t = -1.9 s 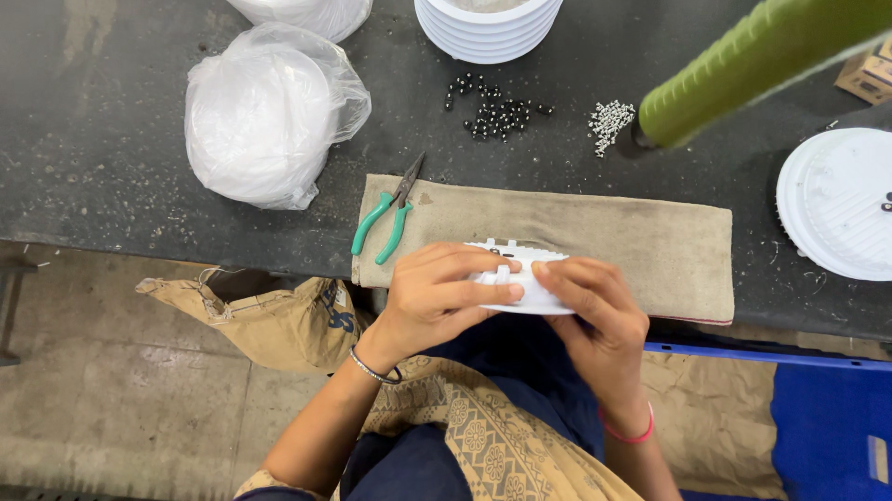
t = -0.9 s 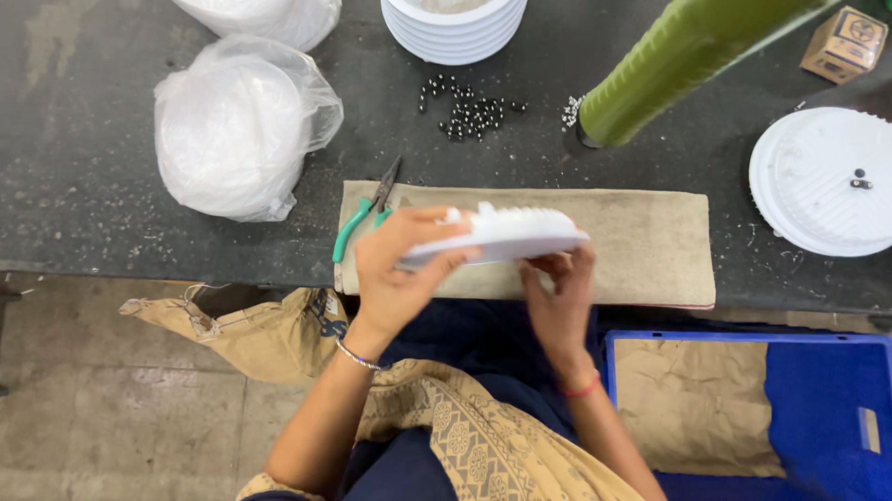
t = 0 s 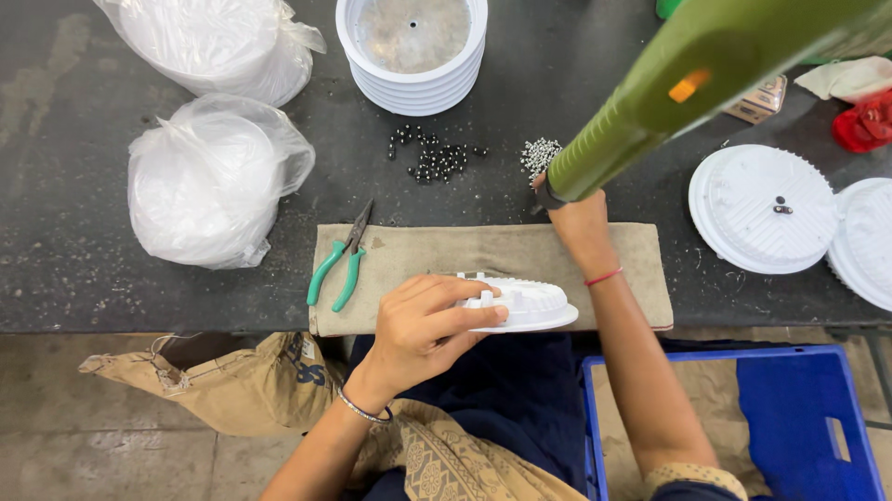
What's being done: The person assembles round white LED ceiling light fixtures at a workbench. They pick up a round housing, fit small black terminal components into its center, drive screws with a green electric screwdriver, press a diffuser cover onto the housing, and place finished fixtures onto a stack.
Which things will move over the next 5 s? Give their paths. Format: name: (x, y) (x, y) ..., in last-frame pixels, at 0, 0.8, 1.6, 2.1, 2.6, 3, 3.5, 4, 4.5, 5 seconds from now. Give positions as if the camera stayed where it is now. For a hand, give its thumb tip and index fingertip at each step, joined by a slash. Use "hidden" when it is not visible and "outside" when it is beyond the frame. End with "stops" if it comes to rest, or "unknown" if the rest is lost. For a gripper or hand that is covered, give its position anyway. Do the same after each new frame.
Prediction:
round white light fixture with diffuser: (509, 303) (515, 305) (503, 323) (508, 323) (504, 318) (516, 308) (516, 300) (514, 299) (514, 299) (505, 298)
green electric screwdriver: (690, 84) (690, 84) (690, 84) (690, 84) (690, 84) (690, 84) (781, 260) (765, 278) (764, 280) (744, 279)
left hand: (487, 329)/(499, 313) (493, 330)/(505, 317) (523, 356)/(533, 323) (534, 357)/(540, 323) (527, 348)/(531, 315) (506, 332)/(509, 292) (504, 322)/(519, 291) (505, 318)/(520, 290) (506, 319)/(520, 291) (505, 320)/(509, 259)
right hand: (544, 187)/(540, 181) (559, 217)/(557, 211) (564, 357)/(560, 341) (566, 351)/(570, 341) (562, 341)/(568, 328) (576, 181)/(621, 107) (757, 240)/(717, 268) (702, 267)/(676, 294) (686, 267)/(669, 296) (671, 265)/(670, 286)

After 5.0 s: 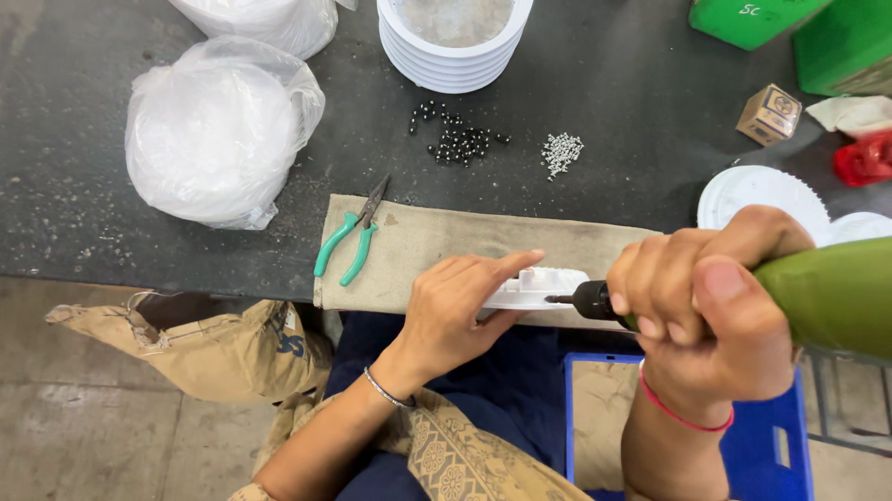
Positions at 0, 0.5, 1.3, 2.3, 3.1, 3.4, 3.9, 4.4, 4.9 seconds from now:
round white light fixture with diffuser: (524, 288) (527, 299) (507, 261) (508, 317) (527, 319) (526, 321) (508, 325) stops
green electric screwdriver: (787, 296) (837, 276) (555, 53) stops
left hand: (518, 310)/(536, 250) (509, 323)/(535, 281) (462, 262)/(425, 204) (472, 335)/(502, 315) (497, 337)/(525, 320) (497, 336)/(525, 319) (477, 338)/(516, 330) (494, 348)/(525, 315) (504, 351)/(530, 309)
right hand: (723, 276)/(714, 296) (772, 236)/(766, 253) (536, 295)/(566, 259) (543, 354)/(575, 297) (540, 173)/(554, 178) (541, 177)/(548, 176) (565, 329)/(558, 317) (547, 360)/(540, 348) (555, 350)/(548, 342)

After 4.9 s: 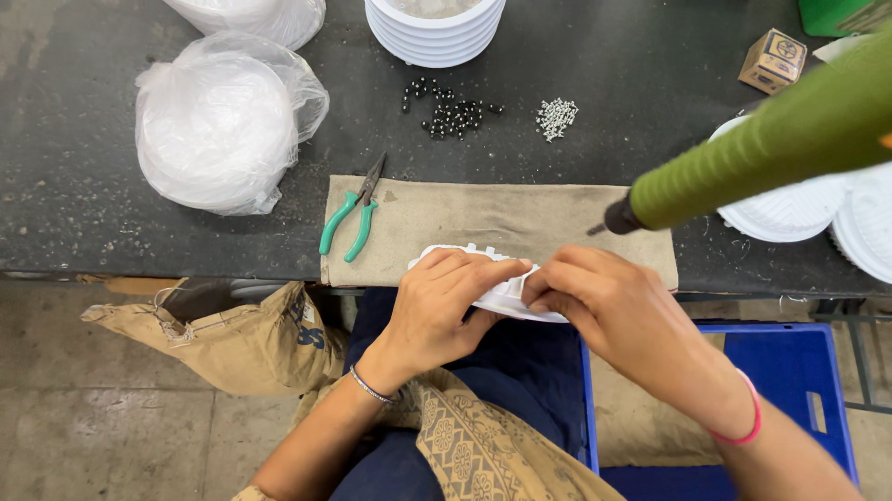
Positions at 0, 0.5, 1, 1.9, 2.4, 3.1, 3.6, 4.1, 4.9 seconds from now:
round white light fixture with diffuser: (499, 284) (503, 280) (512, 254) (515, 248) (514, 252) (519, 261) (523, 264) stops
green electric screwdriver: (780, 139) (780, 139) outside (768, 178) (765, 188) (768, 177) (766, 169) (766, 158) (781, 145)
left hand: (500, 309)/(520, 260) (501, 302)/(513, 246) (502, 271)/(499, 218) (508, 265)/(512, 236) (508, 268)/(517, 239) (508, 278)/(524, 234) (525, 281)/(528, 242) (533, 284)/(531, 239) (535, 285)/(533, 227)
right hand: (550, 302)/(542, 295) (540, 282)/(530, 272) outside (736, 156)/(681, 195) (741, 166)/(679, 201) (679, 167)/(671, 208) (680, 161)/(671, 208) (658, 158)/(658, 207) (652, 168)/(665, 200)

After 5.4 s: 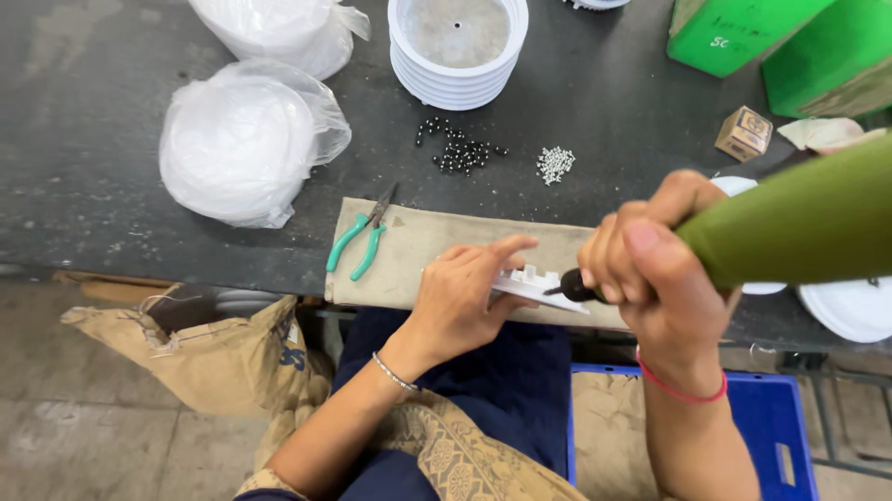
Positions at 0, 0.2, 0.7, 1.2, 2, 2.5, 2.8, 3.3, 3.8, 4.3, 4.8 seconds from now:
round white light fixture with diffuser: (524, 287) (520, 296) (492, 307) (443, 277) (484, 287) (574, 335) (558, 339) (585, 298) (621, 208) stops
green electric screwdriver: (780, 227) (813, 239) (720, 138) (729, 135) (720, 77) stops
round white ribbed light fixture: (850, 303) (850, 303) (850, 303) (850, 303) (850, 303) (850, 303) (850, 303) (850, 303) (850, 303) (850, 303) (863, 279)
left hand: (529, 303)/(531, 241) (512, 312)/(524, 255) (456, 309)/(478, 280) (409, 274)/(412, 239) (444, 261)/(441, 231) (530, 348)/(560, 362) (517, 321)/(522, 293) (516, 268)/(511, 240) (533, 305)/(531, 271) (628, 308)/(643, 284) (691, 315)/(709, 303)
right hand: (648, 227)/(658, 260) (697, 211)/(696, 250) (615, 143)/(633, 154) (607, 148)/(616, 156) (561, 316)/(513, 337) (630, 334)/(600, 321) (655, 348)/(606, 321) (643, 334)/(628, 312) (654, 262)/(655, 246) (837, 332)/(825, 329) (850, 324)/(840, 315)

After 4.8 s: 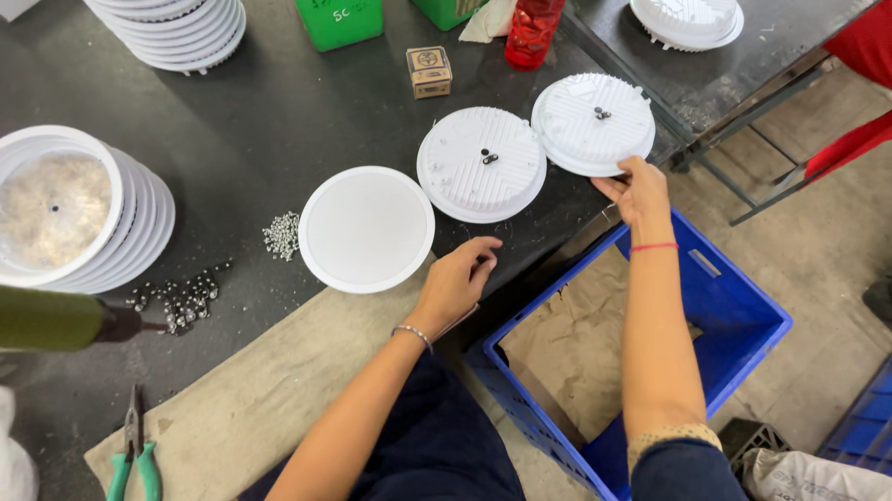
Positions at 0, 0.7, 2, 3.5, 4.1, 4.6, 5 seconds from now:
round white ribbed light fixture: (481, 164) (481, 164) (481, 164) (516, 132) (662, 42) (680, 7) outside
round white ribbed light fixture: (594, 124) (626, 56) outside outside stops
left hand: (490, 265)/(496, 244) (493, 261)/(498, 250) (502, 268)/(505, 260) stops
right hand: (622, 156)/(614, 152) (648, 94)/(641, 89) (720, 5)/(710, 8) (584, 157)/(580, 160) (689, 82)/(687, 77) (722, 28)/(719, 39) (743, 12)/(740, 9)

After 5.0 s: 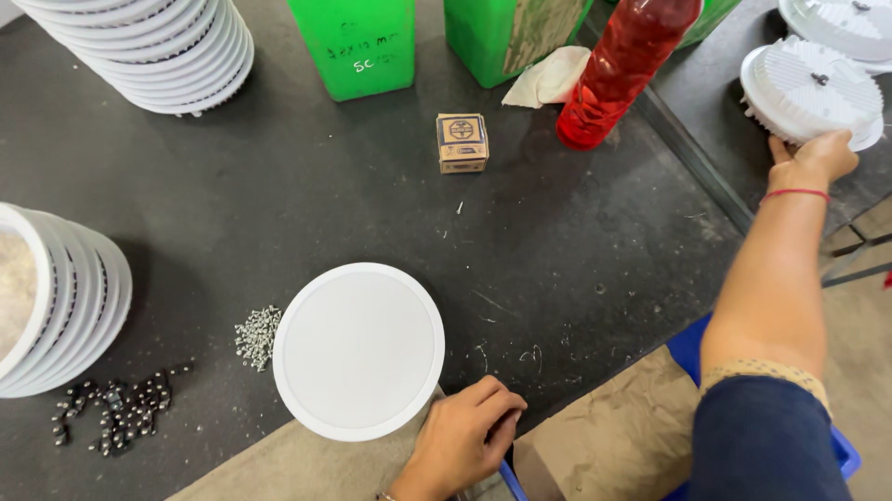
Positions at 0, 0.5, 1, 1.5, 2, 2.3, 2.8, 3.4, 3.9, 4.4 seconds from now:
round white light fixture with diffuser: (358, 351) (358, 351) (470, 306) (671, 225) (615, 279) stops
round white ribbed light fixture: (811, 95) (812, 169) (812, 169) (812, 169) hidden hidden hidden hidden hidden hidden
round white housing with metal plate: (17, 292) (17, 292) (17, 292) (17, 292) (17, 292) (17, 292) (8, 262) outside outside outside
left hand: (514, 417)/(519, 409) (516, 424)/(518, 414) outside outside outside outside outside outside outside outside
right hand: (859, 110)/(852, 102) (521, 269)/(505, 272) (546, 282)/(545, 285) (753, 236)/(776, 242) (376, 371)/(383, 362) (329, 406)/(333, 396) (348, 386)/(351, 381) (318, 419)/(325, 410) outside outside

